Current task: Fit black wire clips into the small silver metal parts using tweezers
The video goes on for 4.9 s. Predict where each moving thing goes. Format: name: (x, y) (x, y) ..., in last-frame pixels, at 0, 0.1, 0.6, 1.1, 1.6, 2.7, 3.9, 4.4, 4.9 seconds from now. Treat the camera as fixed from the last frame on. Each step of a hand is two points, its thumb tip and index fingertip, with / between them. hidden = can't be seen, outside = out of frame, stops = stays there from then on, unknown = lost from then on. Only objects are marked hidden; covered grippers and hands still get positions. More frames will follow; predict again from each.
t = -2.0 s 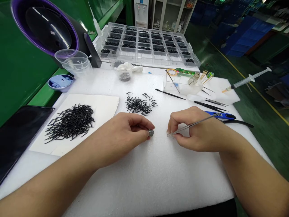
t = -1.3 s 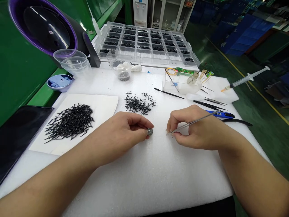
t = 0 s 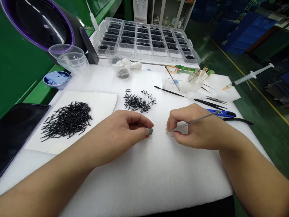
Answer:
long steel tweezers: (192, 122) (192, 122) (205, 127) (202, 132) (199, 132) (202, 120) (189, 119) (189, 120) (198, 128)
right hand: (178, 132)/(174, 135) (178, 132)/(174, 135) (174, 131)/(174, 135) (167, 133)/(167, 137) (166, 133)/(166, 137) (171, 127)/(170, 129) (172, 128)/(167, 128) (172, 128)/(167, 129) (167, 133)/(165, 135)

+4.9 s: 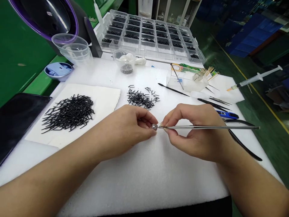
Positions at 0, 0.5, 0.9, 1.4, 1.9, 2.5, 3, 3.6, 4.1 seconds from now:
long steel tweezers: (204, 127) (202, 127) (202, 138) (205, 141) (205, 140) (207, 111) (199, 117) (199, 117) (203, 118)
left hand: (159, 132)/(157, 129) (159, 132)/(158, 129) (156, 131)/(157, 129) (154, 128)/(158, 129) (155, 129)/(159, 130) (156, 131)/(156, 128) stops
right hand: (171, 130)/(170, 132) (170, 129)/(167, 131) (168, 131)/(166, 132) (168, 133)/(167, 135) (169, 133)/(167, 134) (185, 125)/(180, 125) (183, 128)/(177, 130) (183, 129)/(177, 130) (188, 132)/(182, 133)

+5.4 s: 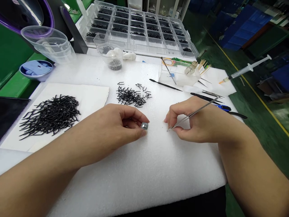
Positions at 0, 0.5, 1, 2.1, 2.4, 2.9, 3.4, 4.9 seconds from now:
long steel tweezers: (192, 114) (190, 115) (191, 113) (189, 113) (191, 114) (189, 118) (186, 113) (207, 111)
small silver metal part: (144, 126) (145, 126) (144, 126) (147, 130) (148, 130) (148, 130) (147, 133) (148, 125)
left hand: (149, 130)/(145, 127) (149, 130)/(146, 127) (152, 130)/(147, 128) (154, 133)/(151, 131) (153, 134)/(151, 130) (153, 134)/(151, 132) (154, 137)/(152, 129) (155, 130)/(151, 127)
right hand: (179, 128)/(173, 130) (174, 126)/(167, 129) (174, 127)/(168, 129) (168, 124)/(168, 126) (166, 122)/(166, 125) (166, 125)/(163, 127) (165, 123)/(161, 124) (165, 122)/(168, 122)

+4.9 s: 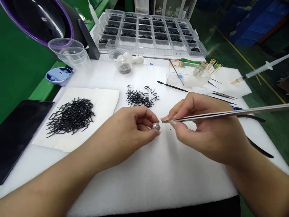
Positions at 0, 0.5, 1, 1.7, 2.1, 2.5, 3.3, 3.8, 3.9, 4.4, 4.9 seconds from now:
long steel tweezers: (219, 114) (213, 115) (213, 118) (214, 120) (210, 126) (210, 132) (185, 140) (181, 136) stops
small silver metal part: (156, 127) (156, 124) (156, 125) (156, 125) (156, 125) (154, 126) (150, 118) (143, 116) (143, 117) (142, 121) (142, 121)
left hand: (163, 132)/(160, 129) (162, 131)/(159, 127) (161, 132)/(159, 128) (162, 132)/(158, 127) (159, 128)/(161, 126) (156, 128)/(161, 128) (147, 124)/(154, 117) (143, 119)/(145, 115) (143, 120)/(146, 116) (141, 123)/(144, 121) (142, 123)/(143, 121)
right hand: (174, 124)/(178, 125) (170, 124)/(172, 124) (169, 125)/(169, 125) (169, 126)/(168, 126) (167, 127)/(166, 129) (165, 128)/(164, 135) (156, 142)/(150, 147) (155, 141)/(148, 145) stops

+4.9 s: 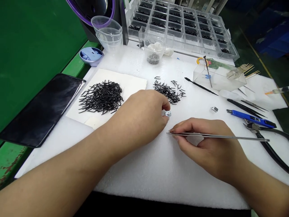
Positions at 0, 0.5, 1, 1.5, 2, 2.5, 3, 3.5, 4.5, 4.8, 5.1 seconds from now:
long steel tweezers: (214, 136) (233, 136) (253, 143) (252, 132) (272, 155) (266, 143) (269, 144) (271, 174) (236, 121) (237, 104) (232, 106)
left hand: (169, 115)/(167, 113) (170, 112)/(171, 109) (176, 124)/(177, 131) (176, 124)/(178, 133) (176, 129)/(180, 137) (178, 130)/(183, 137) (178, 129)/(181, 136) (176, 129)/(177, 136) (175, 130)/(176, 137) (175, 113)/(170, 116) (166, 116)/(159, 108)
right hand: (180, 136)/(174, 138) (189, 132)/(184, 133) (194, 130)/(192, 134) (195, 131)/(194, 133) (201, 138)/(201, 141) (201, 137)/(203, 141) (201, 136)/(200, 139) (203, 139)/(199, 141) (205, 124)/(201, 126) (205, 113)/(202, 112) (204, 113)/(199, 113)

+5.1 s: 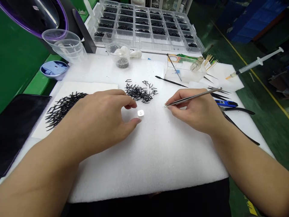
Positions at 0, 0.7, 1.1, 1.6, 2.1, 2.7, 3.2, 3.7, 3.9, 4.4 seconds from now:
long steel tweezers: (192, 97) (190, 98) (189, 98) (202, 103) (198, 99) (174, 95) (170, 93) stops
small silver metal part: (140, 113) (145, 113) (153, 118) (153, 114) (149, 112) (134, 98) (131, 92) (133, 95) (134, 97) (135, 99)
left hand: (137, 117)/(133, 111) (144, 118)/(143, 116) (154, 121)/(152, 121) (155, 118)/(152, 118) (150, 115)/(146, 115) (139, 102)/(137, 97) (140, 95)/(135, 95) (142, 100)/(137, 98) (143, 101)/(138, 100) (144, 104)/(140, 102)
right hand: (173, 107)/(168, 108) (170, 107)/(166, 108) (169, 107)/(166, 108) (168, 110)/(164, 110) (165, 106)/(164, 106) (158, 101)/(155, 100) (156, 97)/(152, 96) (159, 100)/(155, 100) stops

